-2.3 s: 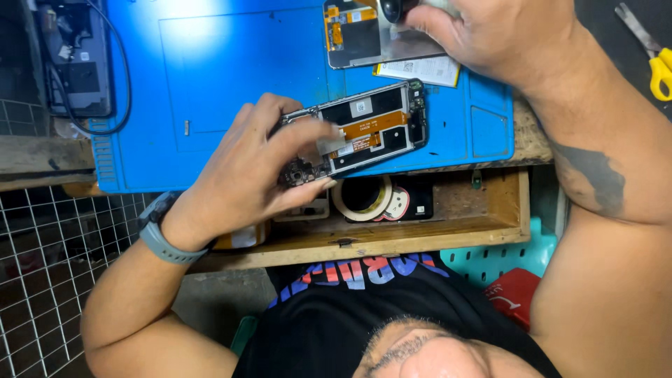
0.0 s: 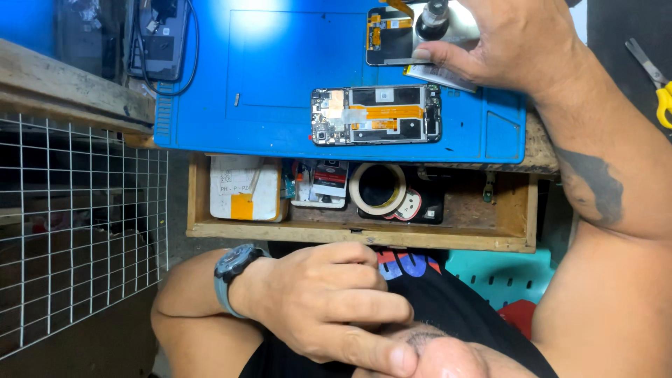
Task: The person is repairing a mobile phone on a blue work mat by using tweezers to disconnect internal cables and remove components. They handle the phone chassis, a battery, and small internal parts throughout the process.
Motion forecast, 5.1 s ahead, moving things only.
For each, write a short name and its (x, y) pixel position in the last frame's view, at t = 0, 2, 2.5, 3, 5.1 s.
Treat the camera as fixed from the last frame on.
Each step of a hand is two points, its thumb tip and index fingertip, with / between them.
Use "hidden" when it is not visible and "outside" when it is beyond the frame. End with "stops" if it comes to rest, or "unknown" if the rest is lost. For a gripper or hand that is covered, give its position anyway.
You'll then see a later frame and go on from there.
left hand: (374, 337)/(409, 356) (369, 251)/(374, 232) (368, 248)/(375, 227) (370, 250)/(373, 228) (368, 249)/(368, 225)

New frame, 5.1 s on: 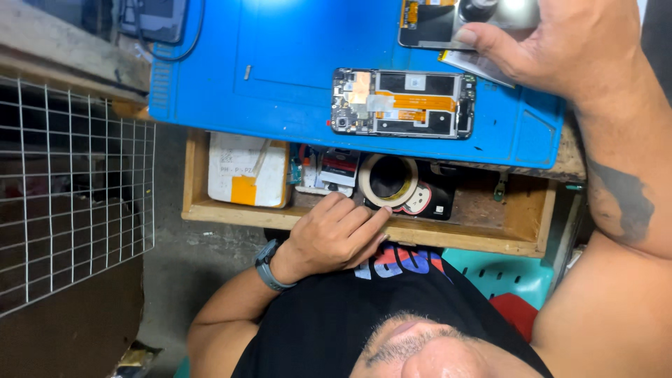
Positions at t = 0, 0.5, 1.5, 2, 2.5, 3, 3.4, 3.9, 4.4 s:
opened phone chassis with orange flex cable: (402, 104) (402, 104) (416, 100) (419, 99) (420, 101) (429, 107) stops
left hand: (383, 233)/(386, 209) (382, 247)/(393, 218) (383, 128)/(376, 40) (384, 115)/(380, 43) (377, 115)/(387, 30) (370, 116)/(397, 24) (371, 116)/(400, 33) (375, 116)/(400, 30) (376, 106)/(396, 37)

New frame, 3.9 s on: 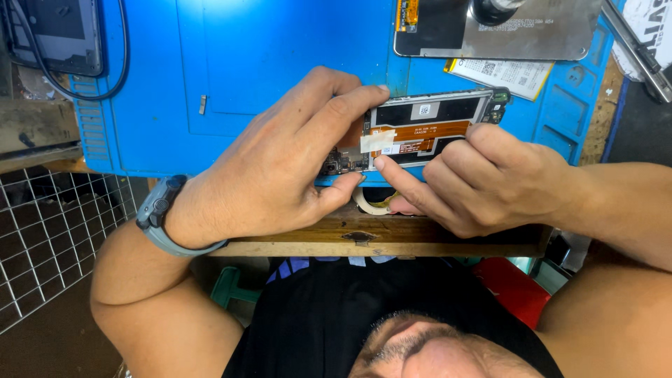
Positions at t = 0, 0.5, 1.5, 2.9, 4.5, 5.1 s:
opened phone chassis with orange flex cable: (412, 134) (413, 137) (414, 136) (422, 120) (423, 173) (423, 133)
left hand: (356, 176)/(384, 90) (356, 166)/(379, 97) (358, 174)/(379, 96) (387, 154)/(421, 83) (393, 198)/(421, 191) (376, 173)/(399, 119)
right hand: (400, 205)/(381, 151) (399, 199)/(383, 150) (407, 189)/(425, 159) outside (546, 63)/(585, 8) unknown

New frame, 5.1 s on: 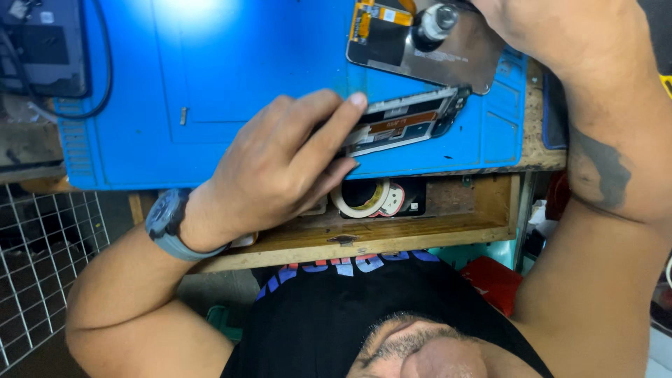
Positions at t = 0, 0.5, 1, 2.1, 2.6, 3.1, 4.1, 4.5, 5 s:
opened phone chassis with orange flex cable: (386, 125) (368, 113) (364, 108) (360, 110) (359, 109) (362, 109) stops
left hand: (346, 161)/(357, 101) (342, 158)/(332, 77) (337, 155)/(321, 87) (337, 155)/(326, 83) (334, 153)/(326, 84) (328, 145)/(327, 86) (327, 138)/(326, 89) (326, 145)/(327, 93) (328, 143)/(333, 87)

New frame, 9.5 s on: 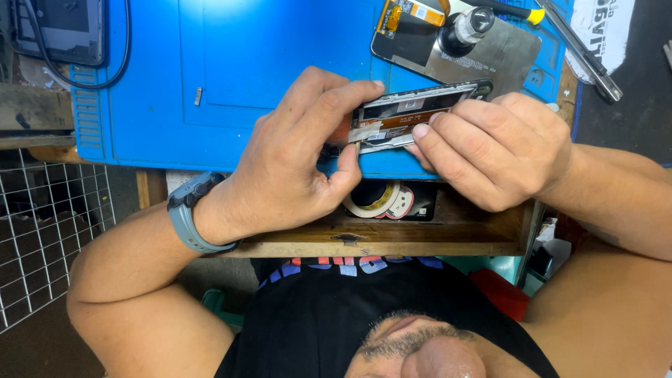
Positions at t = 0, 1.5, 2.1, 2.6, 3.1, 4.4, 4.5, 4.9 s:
left hand: (351, 144)/(370, 92) (352, 145)/(368, 93) (353, 145)/(370, 93) (343, 156)/(367, 88) stops
right hand: (412, 139)/(420, 123) (414, 144)/(424, 129) (415, 143)/(424, 127) (418, 144)/(423, 126) (430, 137)/(414, 126) (436, 136)/(414, 121) (436, 135)/(417, 120) (440, 131)/(420, 119)

